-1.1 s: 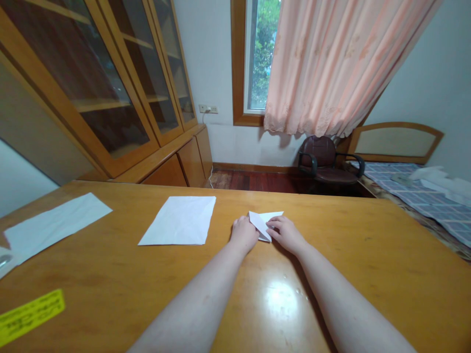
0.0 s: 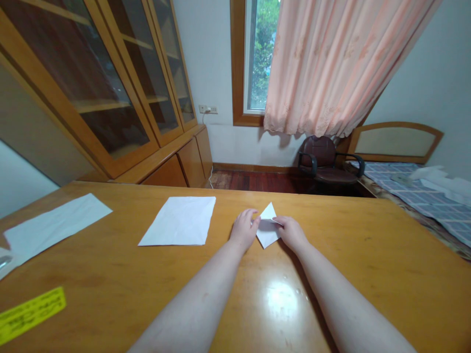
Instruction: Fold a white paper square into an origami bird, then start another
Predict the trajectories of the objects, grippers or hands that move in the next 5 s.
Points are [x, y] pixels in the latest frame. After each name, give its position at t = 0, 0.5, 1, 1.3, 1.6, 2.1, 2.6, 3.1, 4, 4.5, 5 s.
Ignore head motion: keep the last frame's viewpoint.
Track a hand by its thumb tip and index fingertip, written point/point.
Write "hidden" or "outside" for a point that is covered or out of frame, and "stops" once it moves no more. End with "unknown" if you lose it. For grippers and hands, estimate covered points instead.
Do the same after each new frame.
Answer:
partly folded white origami paper: [267, 227] [270, 230] [269, 224] [267, 223] [266, 221] stops
left hand: [258, 217]/[259, 214] [268, 227]/[272, 225] [263, 228]/[268, 223] [262, 225]/[267, 222] [260, 225]/[264, 218] [270, 233]/[269, 220] [269, 231]/[269, 219] [267, 227]/[265, 224] [264, 230]/[264, 226] stops
right hand: [279, 226]/[269, 223] [277, 225]/[269, 223] [281, 219]/[279, 213] [272, 223]/[274, 226] [264, 241]/[260, 233] [274, 234]/[266, 236] [268, 232]/[268, 235] [270, 229]/[272, 235] [268, 230]/[267, 231] stops

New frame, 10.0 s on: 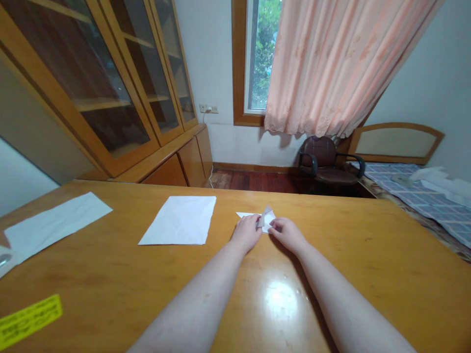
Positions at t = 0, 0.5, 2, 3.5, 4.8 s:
partly folded white origami paper: [265, 221] [264, 222] [263, 227] [263, 226] [256, 215]
left hand: [260, 227]/[262, 221] [261, 229]/[261, 222] [259, 227]/[260, 227] [262, 231]/[261, 221] [254, 224]/[249, 218]
right hand: [270, 229]/[273, 234] [271, 228]/[270, 230] [270, 230]/[268, 232] [266, 239]/[264, 227] [266, 232]/[264, 220]

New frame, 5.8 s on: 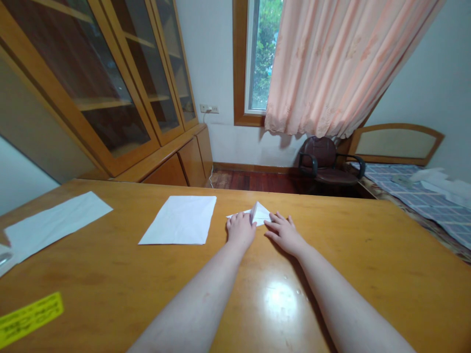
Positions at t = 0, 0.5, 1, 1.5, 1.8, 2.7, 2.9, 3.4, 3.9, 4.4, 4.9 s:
partly folded white origami paper: [256, 215] [256, 215] [256, 215] [258, 216] [263, 223] [271, 233] stops
left hand: [255, 223]/[250, 217] [255, 223]/[249, 219] [254, 224]/[249, 219] [254, 224]/[251, 220] [255, 224]/[257, 224] [264, 229]/[262, 232] stops
right hand: [266, 234]/[264, 223] [264, 235]/[262, 224] [271, 225]/[271, 218] [271, 226]/[271, 215] [273, 226]/[276, 211] [274, 224]/[280, 229] [275, 224]/[281, 230] [275, 225]/[280, 229] [270, 227]/[280, 231] [268, 228]/[276, 232] [269, 228]/[271, 232]

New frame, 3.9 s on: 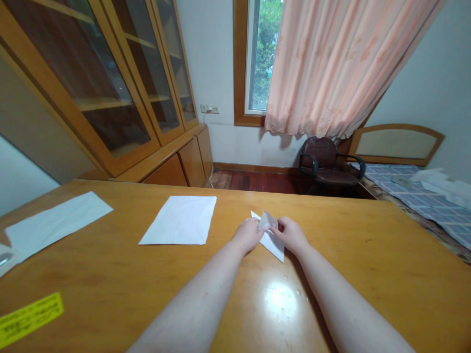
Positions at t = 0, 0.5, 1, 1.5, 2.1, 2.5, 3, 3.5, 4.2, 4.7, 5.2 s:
partly folded white origami paper: [270, 235] [269, 235] [268, 235] [268, 235] [268, 235] [267, 238] [268, 241] [266, 242] [268, 252] stops
left hand: [266, 229]/[263, 230] [266, 229]/[263, 229] [266, 228]/[263, 228] [264, 229]/[262, 230] [267, 231]/[264, 230] [266, 230]/[263, 230] [269, 233]/[267, 230] [267, 234]/[265, 226] [272, 243]/[275, 234] [272, 245]/[274, 235] [272, 243]/[271, 238]
right hand: [270, 227]/[280, 232] [268, 229]/[277, 232] [269, 228]/[271, 232] [269, 230]/[270, 233] [270, 230]/[268, 233] [268, 232]/[267, 236] [270, 229]/[272, 225] [269, 230]/[273, 236] [266, 237]/[265, 236] [268, 230]/[272, 240] [271, 226]/[273, 231]

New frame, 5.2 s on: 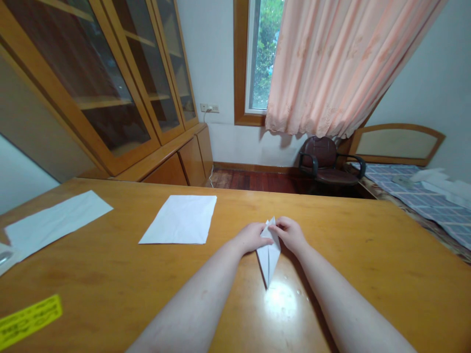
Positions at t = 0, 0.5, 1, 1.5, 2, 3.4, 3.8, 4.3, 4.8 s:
left hand: [272, 243]/[271, 238] [271, 241]/[269, 242] [271, 242]/[271, 239] [273, 242]/[270, 239] [273, 241]/[270, 239] [273, 237]/[270, 238] [273, 236]/[269, 238] [273, 236]/[269, 238] [270, 231]/[267, 232]
right hand: [271, 226]/[273, 231] [266, 236]/[268, 236] [269, 228]/[273, 237] [273, 223]/[269, 227] [275, 220]/[279, 232] [272, 223]/[279, 233] [272, 223]/[279, 233] [271, 224]/[278, 233] [269, 227]/[273, 234]

